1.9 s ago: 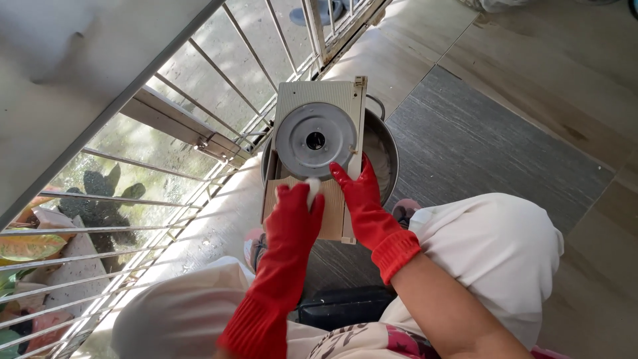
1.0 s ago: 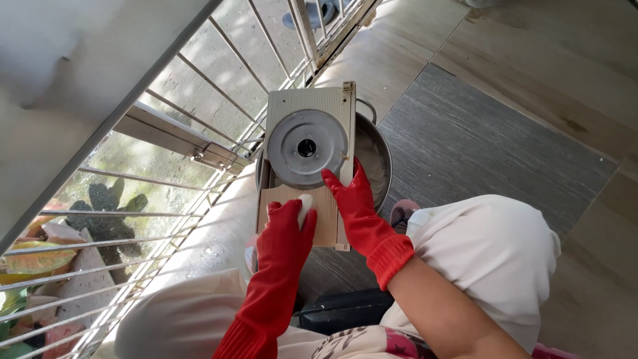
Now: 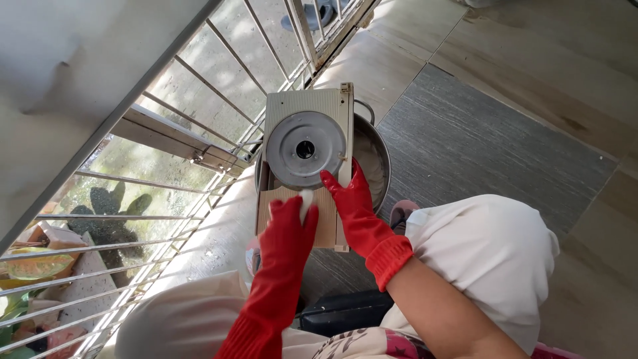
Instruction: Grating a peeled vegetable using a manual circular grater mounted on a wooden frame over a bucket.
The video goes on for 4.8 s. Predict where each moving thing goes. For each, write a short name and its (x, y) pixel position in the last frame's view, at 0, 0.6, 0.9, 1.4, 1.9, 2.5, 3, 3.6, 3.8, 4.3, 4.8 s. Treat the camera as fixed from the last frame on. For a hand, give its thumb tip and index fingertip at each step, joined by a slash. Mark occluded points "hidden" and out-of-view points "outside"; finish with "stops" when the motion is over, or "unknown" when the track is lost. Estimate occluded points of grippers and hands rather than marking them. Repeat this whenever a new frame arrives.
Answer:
peeled white vegetable: (305, 201) (299, 188) (301, 201) (303, 198) (300, 205) (304, 192) (302, 198) (303, 183) (306, 157) stops
left hand: (315, 209)/(304, 208) (308, 193)/(292, 188) (311, 206)/(294, 199) (312, 204)/(301, 198) (309, 208)/(297, 204) (310, 196)/(303, 198) (311, 206)/(303, 210) (312, 187)/(304, 193) (314, 162)/(303, 165) stops

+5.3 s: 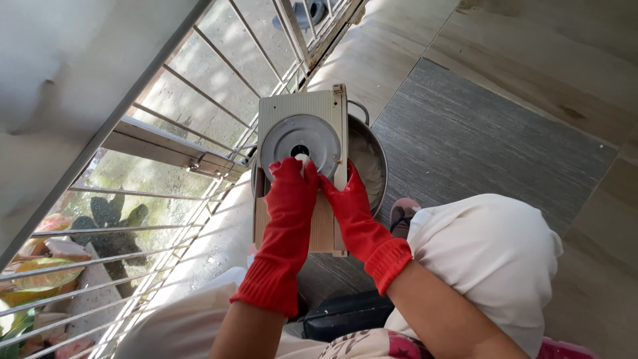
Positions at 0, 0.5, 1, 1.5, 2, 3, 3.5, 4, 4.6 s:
peeled white vegetable: (302, 161) (302, 174) (304, 183) (305, 193) (304, 204) (300, 206) (301, 198) (306, 178) (304, 164)
left hand: (310, 166)/(301, 170) (308, 177)/(303, 186) (310, 186)/(305, 195) (311, 196)/(306, 205) (311, 207)/(306, 219) (307, 209)/(302, 220) (308, 199)/(302, 212) (302, 169)/(297, 181) (291, 157)/(280, 136)

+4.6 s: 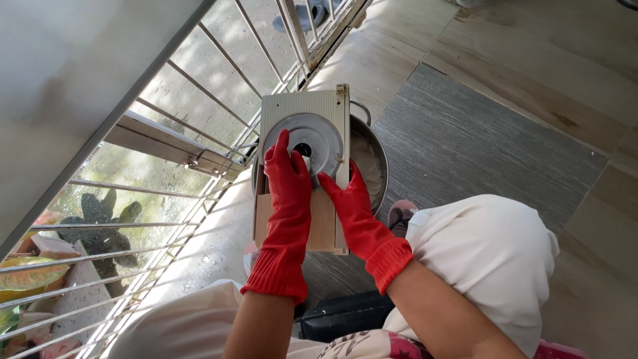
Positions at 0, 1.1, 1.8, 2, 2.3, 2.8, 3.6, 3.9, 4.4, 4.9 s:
peeled white vegetable: (306, 163) (304, 171) (302, 164) (308, 208) hidden hidden hidden hidden (294, 207) (297, 208)
left hand: (294, 155)/(284, 134) (299, 171)/(298, 149) (298, 167)/(297, 138) (308, 209)/(304, 180) (304, 170)/(301, 139) (308, 169)/(306, 139) (309, 203)/(312, 177) (306, 160)/(303, 133) (267, 189)/(256, 163) (282, 200)/(275, 169)

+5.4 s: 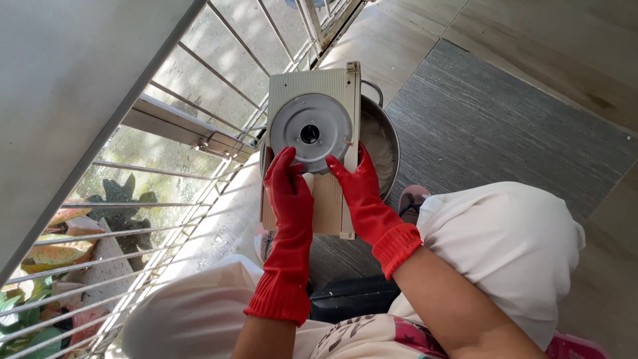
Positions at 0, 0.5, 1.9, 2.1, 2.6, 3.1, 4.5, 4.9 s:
peeled white vegetable: (307, 182) (314, 152) (315, 185) (321, 152) (319, 154) (315, 192) (316, 165) (313, 154)
left hand: (296, 174)/(286, 150) (308, 147)/(304, 122) (319, 176)/(307, 151) (320, 153)/(314, 119) (313, 166)/(320, 147) (306, 206)/(312, 183) (313, 175)/(312, 156) (308, 169)/(308, 146)

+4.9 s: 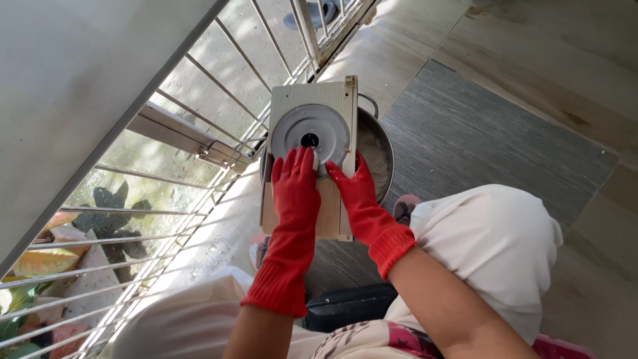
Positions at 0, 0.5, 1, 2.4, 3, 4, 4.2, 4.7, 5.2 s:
peeled white vegetable: (315, 162) (305, 196) (314, 203) (312, 192) (314, 194) (314, 192) (313, 173) stops
left hand: (309, 175)/(310, 154) (297, 203)/(301, 181) (312, 207)/(312, 197) (312, 191)/(307, 176) (313, 196)/(308, 180) (315, 195)/(310, 178) (314, 175)/(309, 158) (312, 179)/(308, 160) (312, 180)/(308, 162)

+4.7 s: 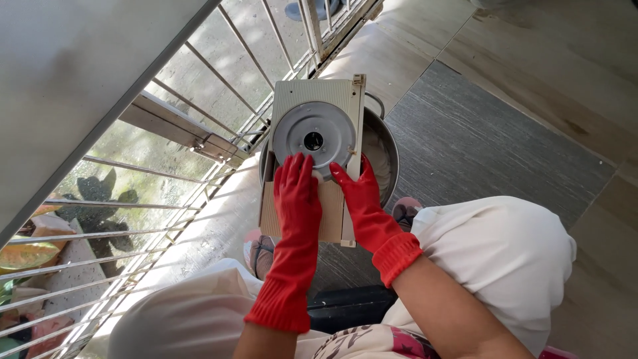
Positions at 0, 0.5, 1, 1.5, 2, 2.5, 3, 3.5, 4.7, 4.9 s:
peeled white vegetable: (317, 177) (315, 178) (317, 180) (317, 181) (311, 168) (314, 194) hidden hidden hidden hidden
left hand: (314, 179)/(311, 160) (314, 180)/(311, 162) (317, 181)/(312, 163) (317, 182)/(313, 164) (281, 138)/(274, 121) (315, 165)/(300, 146) (320, 143)/(300, 126) (319, 140)/(296, 125) (325, 170)/(308, 151) (318, 143)/(301, 124)

